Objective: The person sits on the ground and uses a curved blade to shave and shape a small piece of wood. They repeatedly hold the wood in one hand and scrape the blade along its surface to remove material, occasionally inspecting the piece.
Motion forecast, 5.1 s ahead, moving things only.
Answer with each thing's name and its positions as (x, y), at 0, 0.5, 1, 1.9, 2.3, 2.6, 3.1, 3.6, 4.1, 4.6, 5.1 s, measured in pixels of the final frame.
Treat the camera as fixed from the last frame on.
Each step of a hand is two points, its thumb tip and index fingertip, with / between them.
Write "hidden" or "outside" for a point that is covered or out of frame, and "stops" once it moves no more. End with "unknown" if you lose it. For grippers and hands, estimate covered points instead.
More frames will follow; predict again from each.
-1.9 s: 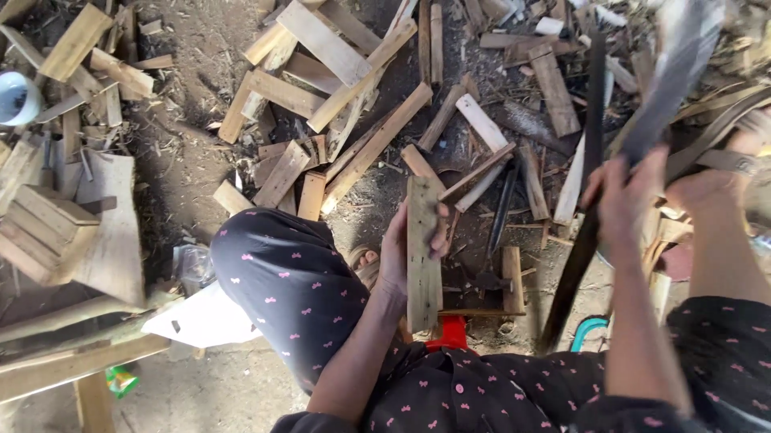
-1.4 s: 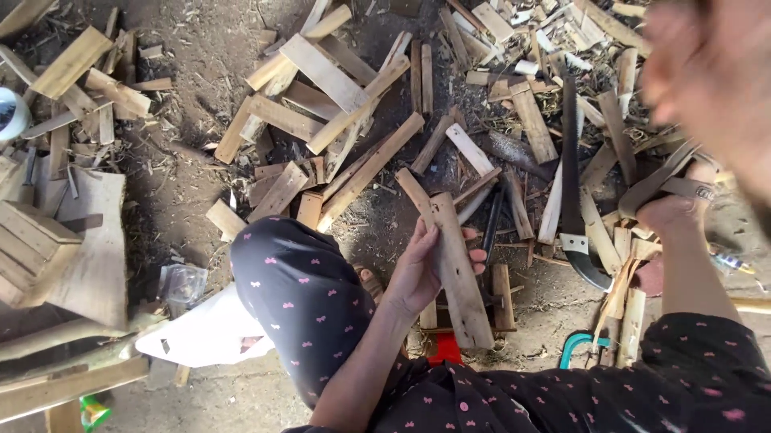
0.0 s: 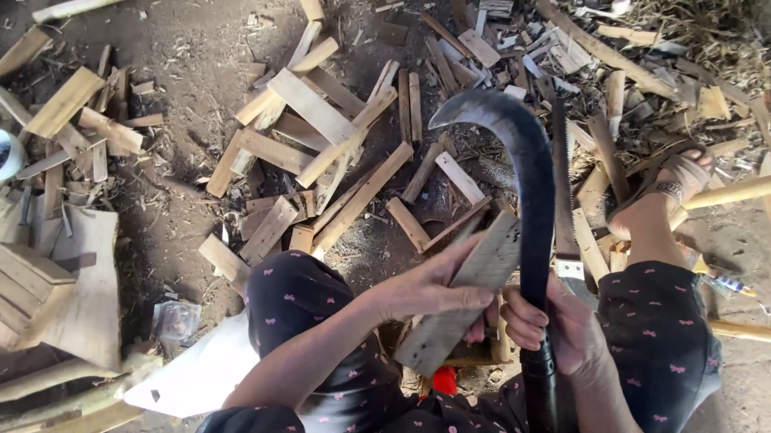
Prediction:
small wooden plank with nail holes: (460, 293) (456, 298) (458, 304) (457, 295) (459, 291) (457, 301) (440, 282) (449, 286) (396, 210) (393, 204) (394, 218)
curved billhook blade with black handle: (536, 247) (506, 247) (513, 250) (509, 251) (514, 251) (516, 257) (550, 248) (553, 251) (508, 263) (451, 283) (445, 286)
left hand: (482, 299)/(503, 234) (485, 289)/(487, 237) (488, 293)/(502, 260) (489, 279)/(499, 252) (487, 277)/(494, 229) (488, 290)/(504, 250) (458, 259)/(470, 280) (461, 249)/(494, 254) (365, 172)/(397, 181) (344, 179)/(414, 181) (340, 193)/(350, 175)
right hand: (545, 278)/(520, 274) (516, 265)/(495, 276) (513, 275)/(488, 266) (506, 274)/(491, 277) (507, 268)/(486, 250) (511, 278)/(510, 311) (570, 258)/(517, 239) (539, 268)/(523, 244) (530, 266)/(493, 250) (458, 309)/(455, 240) (448, 303)/(453, 256)

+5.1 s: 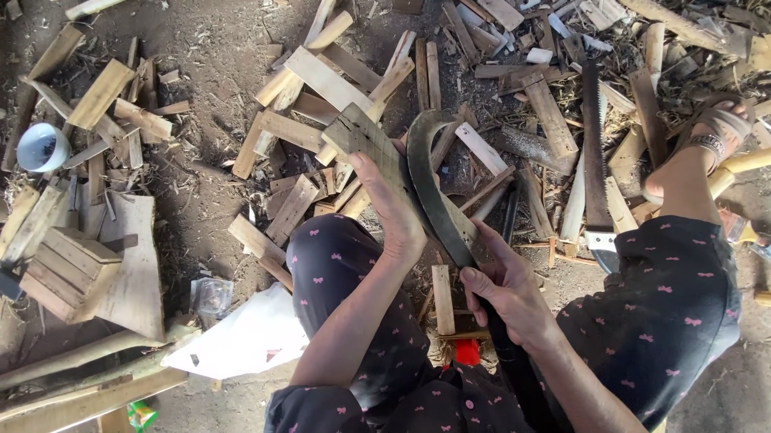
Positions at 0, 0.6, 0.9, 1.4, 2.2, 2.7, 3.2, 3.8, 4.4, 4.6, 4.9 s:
small wooden plank with nail holes: (407, 188) (406, 193) (420, 201) (405, 188) (401, 190) (409, 209) (371, 200) (460, 223) (453, 241) (453, 249) (457, 242)
curved billhook blade with black handle: (460, 255) (514, 248) (492, 257) (468, 257) (457, 257) (529, 275) (522, 274) (512, 272) (482, 276) (478, 289) (519, 282)
left hand: (350, 162)/(362, 148) (361, 146)/(394, 157) (382, 157)/(410, 167) (348, 157)/(399, 147) (347, 176)/(396, 172) (349, 170)/(397, 177) (315, 162)/(358, 155) (425, 212)/(435, 205) (439, 259)/(406, 208) (468, 261)/(456, 254) (471, 254)/(456, 266)
right hand: (463, 272)/(468, 225) (528, 261)/(475, 220) (508, 271)/(460, 239) (476, 274)/(460, 226) (460, 274)/(452, 248) (513, 256)/(502, 223) (769, 316)/(718, 274) (511, 295)/(498, 240) (473, 291)/(477, 237) (482, 310)/(475, 244) (526, 328)/(489, 252)

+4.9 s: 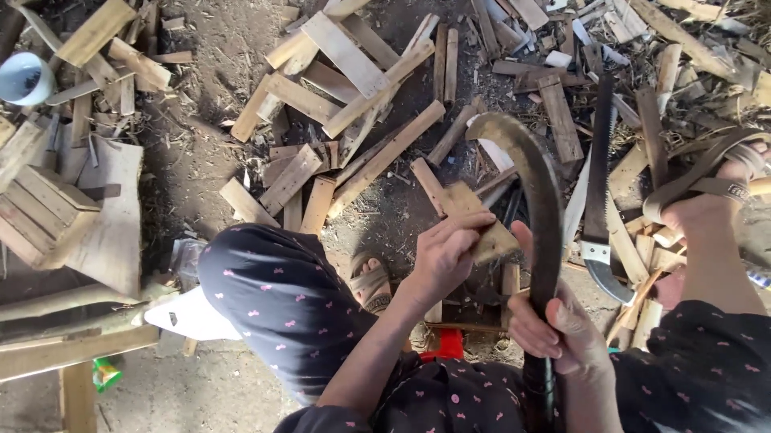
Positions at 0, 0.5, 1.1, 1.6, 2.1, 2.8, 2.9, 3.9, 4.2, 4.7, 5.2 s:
small wooden plank with nail holes: (477, 223) (468, 217) (476, 229) (480, 236) (477, 226) (495, 225) (491, 227) (497, 281) (478, 286) (457, 266) (430, 251)
curved billhook blade with black handle: (545, 265) (520, 276) (515, 273) (503, 269) (496, 267) (535, 263) (530, 267) (545, 260) (546, 257) (546, 264) (546, 273)
left hand: (491, 236)/(472, 247) (481, 236)/(476, 251) (498, 244)/(481, 250) (489, 239)/(484, 234) (477, 225)/(470, 230) (480, 233)/(487, 224) (478, 235)/(481, 228) (497, 257)/(518, 312) (470, 256)/(499, 297) (468, 261)/(476, 227) (424, 209)/(444, 207)
right hand: (551, 310)/(512, 234) (527, 321)/(505, 246) (517, 303)/(513, 231) (504, 253)/(506, 222) (498, 241)/(499, 220) (528, 271)/(519, 273) (516, 277)/(507, 281) (584, 256)/(526, 250) (570, 264)/(531, 260) (556, 257)/(535, 256) (545, 264)/(536, 262)

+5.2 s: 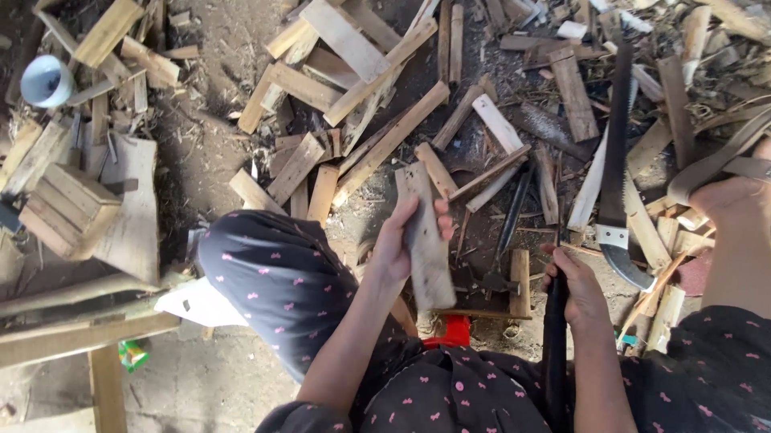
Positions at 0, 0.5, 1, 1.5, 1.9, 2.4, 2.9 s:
small wooden plank with nail holes: (425, 237) (444, 228) (463, 213) (401, 202) (391, 200) (424, 214) (426, 238)
curved billhook blade with black handle: (558, 259) (557, 264) (572, 311) (597, 305) (615, 301) (635, 296) (635, 306)
left hand: (419, 194)/(439, 192) (422, 196)/(427, 191) (439, 178)/(416, 163) (382, 183)/(349, 184) (371, 182)/(340, 192) (418, 187)/(407, 178) (428, 210)/(416, 197)
right hand: (553, 249)/(544, 247) (545, 254)/(531, 258) (548, 276)/(546, 264) (722, 292)/(719, 273) (733, 227)/(719, 212) (769, 155)/(737, 130) (494, 248)/(514, 244)

